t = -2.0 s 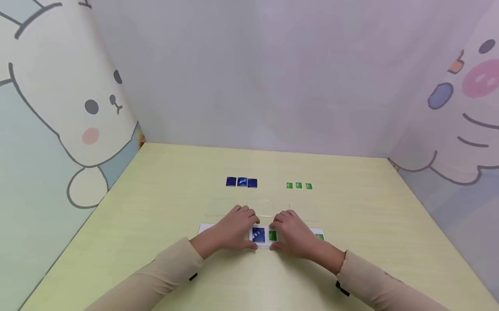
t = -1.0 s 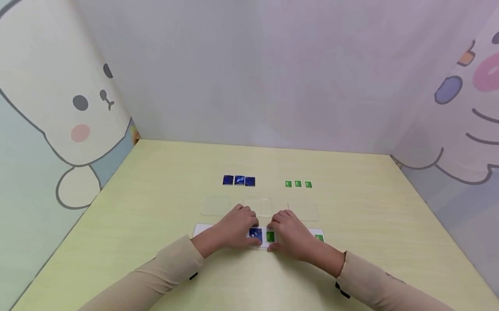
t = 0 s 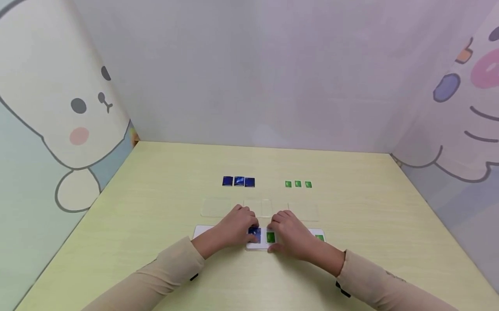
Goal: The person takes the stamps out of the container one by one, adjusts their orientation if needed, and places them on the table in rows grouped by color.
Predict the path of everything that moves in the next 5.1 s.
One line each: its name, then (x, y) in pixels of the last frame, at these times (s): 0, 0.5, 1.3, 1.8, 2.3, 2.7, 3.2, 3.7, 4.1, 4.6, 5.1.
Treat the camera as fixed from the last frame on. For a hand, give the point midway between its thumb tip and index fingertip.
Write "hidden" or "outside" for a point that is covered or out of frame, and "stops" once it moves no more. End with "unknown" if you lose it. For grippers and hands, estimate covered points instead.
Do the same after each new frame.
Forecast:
blue square stamp: (255, 236) (254, 235) (252, 231) (250, 230) (250, 233) (250, 234) (250, 235) (249, 232) (249, 232) (248, 233) (242, 231)
left hand: (258, 239) (258, 238) (255, 234) (254, 233) (254, 234) (253, 236) (252, 237) (250, 235) (250, 235) (248, 234) (241, 232)

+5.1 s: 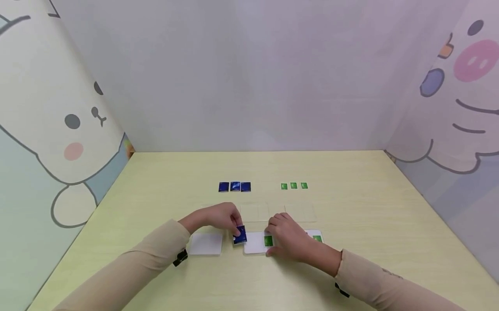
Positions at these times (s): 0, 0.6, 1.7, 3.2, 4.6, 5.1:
blue square stamp: (239, 235) (232, 231) (219, 222) (211, 201) (207, 191) (207, 191)
left hand: (238, 236) (230, 233) (213, 224) (208, 204) (202, 191) (204, 190)

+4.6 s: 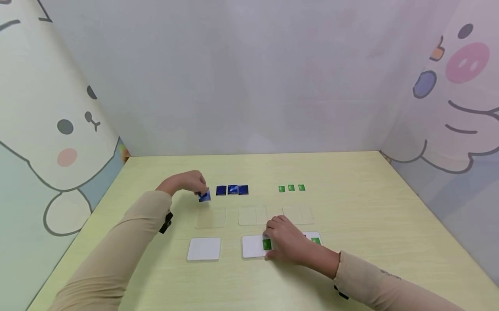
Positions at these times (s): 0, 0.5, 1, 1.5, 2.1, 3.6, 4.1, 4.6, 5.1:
left hand: (200, 194) (202, 194) (204, 192) (205, 190) (205, 190) (206, 189) (209, 189) (219, 193) (223, 196)

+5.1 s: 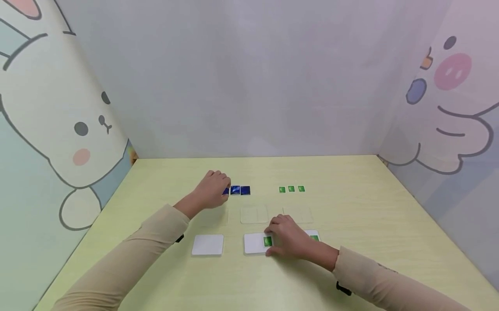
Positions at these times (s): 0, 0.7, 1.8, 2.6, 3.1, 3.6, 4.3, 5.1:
left hand: (226, 194) (234, 202) (249, 218) (252, 225) (257, 228) (260, 231) (264, 237) (266, 241)

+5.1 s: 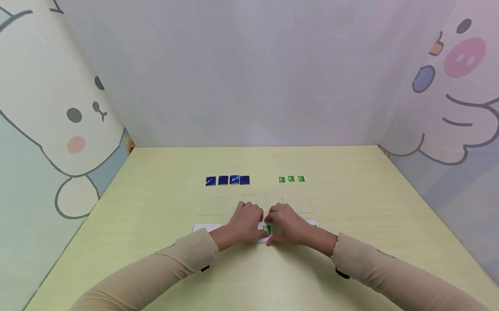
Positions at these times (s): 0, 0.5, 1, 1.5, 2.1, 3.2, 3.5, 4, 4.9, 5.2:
small green stamp: (267, 230) (261, 226) (260, 225) (259, 225) (259, 226) (258, 221) (259, 220) (258, 218) (258, 208) (259, 207)
left hand: (265, 232) (262, 230) (261, 229) (258, 228) (258, 227) (256, 222) (257, 219) (257, 218) (257, 208) (258, 206)

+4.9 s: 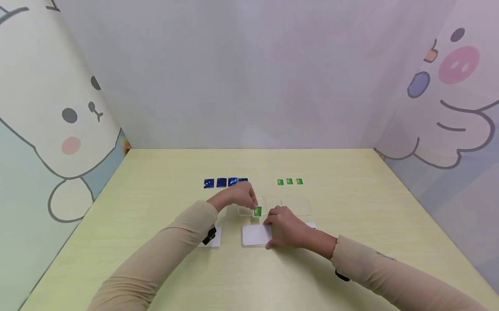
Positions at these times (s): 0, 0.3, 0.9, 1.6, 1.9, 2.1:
small green stamp: (257, 211) (258, 209) (261, 205) (265, 201) (266, 197) (267, 196)
left hand: (256, 211) (257, 209) (260, 205) (263, 200) (264, 197) (265, 196)

